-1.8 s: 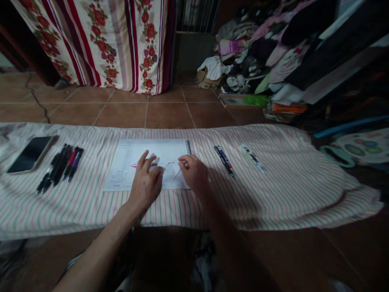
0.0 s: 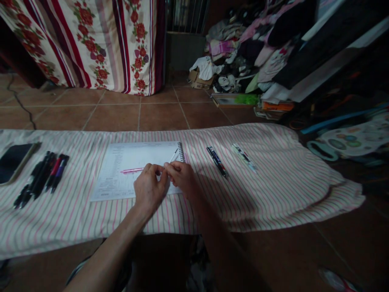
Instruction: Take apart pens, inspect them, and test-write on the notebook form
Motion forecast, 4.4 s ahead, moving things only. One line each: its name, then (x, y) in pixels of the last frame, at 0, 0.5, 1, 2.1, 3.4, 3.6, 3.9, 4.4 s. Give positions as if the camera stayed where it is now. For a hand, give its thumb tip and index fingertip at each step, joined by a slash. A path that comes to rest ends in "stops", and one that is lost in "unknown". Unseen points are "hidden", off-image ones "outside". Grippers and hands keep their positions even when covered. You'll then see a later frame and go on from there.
white ink refill with dark tip: (171, 159) (179, 159) (178, 159) (172, 160) (172, 159) stops
left hand: (164, 170)/(163, 174) (148, 172)/(150, 172) (154, 174)/(155, 175) (156, 172)/(157, 174) stops
right hand: (165, 163)/(167, 175) (174, 159)/(174, 168) (173, 159)/(172, 168) (168, 159)/(167, 168) (167, 159)/(165, 167) (167, 159)/(165, 165) stops

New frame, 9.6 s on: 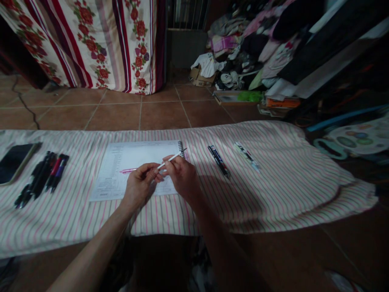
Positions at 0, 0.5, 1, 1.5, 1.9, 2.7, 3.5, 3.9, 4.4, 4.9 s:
pink pen barrel: (129, 170) (129, 170) (129, 170) (129, 170) (129, 170) (129, 170) (129, 170) (129, 170) (134, 170) (139, 169)
white ink refill with dark tip: (173, 158) (172, 159) (172, 160) (172, 160) (173, 159) (172, 157) (172, 157) (175, 156) (179, 153) (172, 153)
left hand: (161, 170)/(160, 167) (162, 171)/(160, 169) (161, 171)/(160, 170) (160, 172)/(159, 171) (160, 170)/(155, 168) (159, 169)/(151, 163) (157, 169)/(151, 164) (156, 169)/(154, 163) (129, 168)/(132, 164) (137, 170)/(139, 168)
right hand: (167, 163)/(163, 162) (168, 163)/(164, 163) (165, 165)/(163, 166) (164, 165)/(162, 166) (165, 163)/(163, 164) (163, 161)/(158, 168) (163, 160)/(158, 168) (165, 159)/(160, 164) (170, 155)/(166, 159) (164, 155)/(160, 159)

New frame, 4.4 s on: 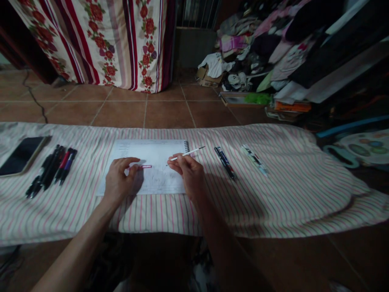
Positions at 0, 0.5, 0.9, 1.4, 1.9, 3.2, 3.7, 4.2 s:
pink pen barrel: (140, 167) (144, 167) (148, 166) (151, 168) (152, 168) (155, 169) stops
white ink refill with dark tip: (187, 153) (180, 153) (181, 152) (181, 153) (177, 154) (169, 154) (163, 157) (165, 161)
left hand: (136, 165)/(139, 162) (144, 168)/(146, 166) (145, 168)/(148, 167) (149, 169)/(151, 168) (150, 170)/(153, 168) (157, 171)/(158, 169) (157, 170)/(157, 168) (159, 172)/(158, 171)
right hand: (178, 154)/(174, 158) (171, 154)/(167, 158) (171, 153)/(166, 158) (171, 154)/(167, 159) (169, 156)/(164, 161) (161, 162)/(153, 168) (161, 161)/(160, 153) (165, 159)/(160, 161)

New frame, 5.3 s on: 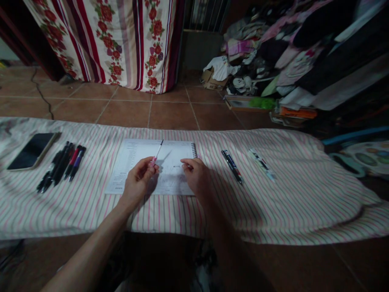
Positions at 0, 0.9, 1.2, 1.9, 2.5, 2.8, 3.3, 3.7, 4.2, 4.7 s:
pink pen barrel: (152, 163) (152, 166) (152, 169) (156, 170) (160, 171) (161, 171) (162, 172) stops
white ink refill with dark tip: (157, 153) (158, 158) (159, 160) (162, 162) (166, 165) (167, 165) (168, 166) stops
small metal pen spring: (176, 166) (176, 167) (176, 163) (182, 157) (186, 157) (184, 157) (182, 157) stops
left hand: (157, 166)/(156, 159) (158, 167)/(158, 163) (160, 167)/(158, 165) (164, 168)/(162, 168) (167, 171)/(165, 169) (168, 170)/(165, 170) (169, 171)/(167, 173) (170, 172)/(167, 176) stops
right hand: (185, 166)/(181, 162) (181, 168)/(178, 168) (179, 164)/(178, 164) (185, 160)/(183, 158) (190, 157)/(188, 154) (188, 157)/(186, 153) (185, 157)/(184, 153) (184, 157)/(183, 154) stops

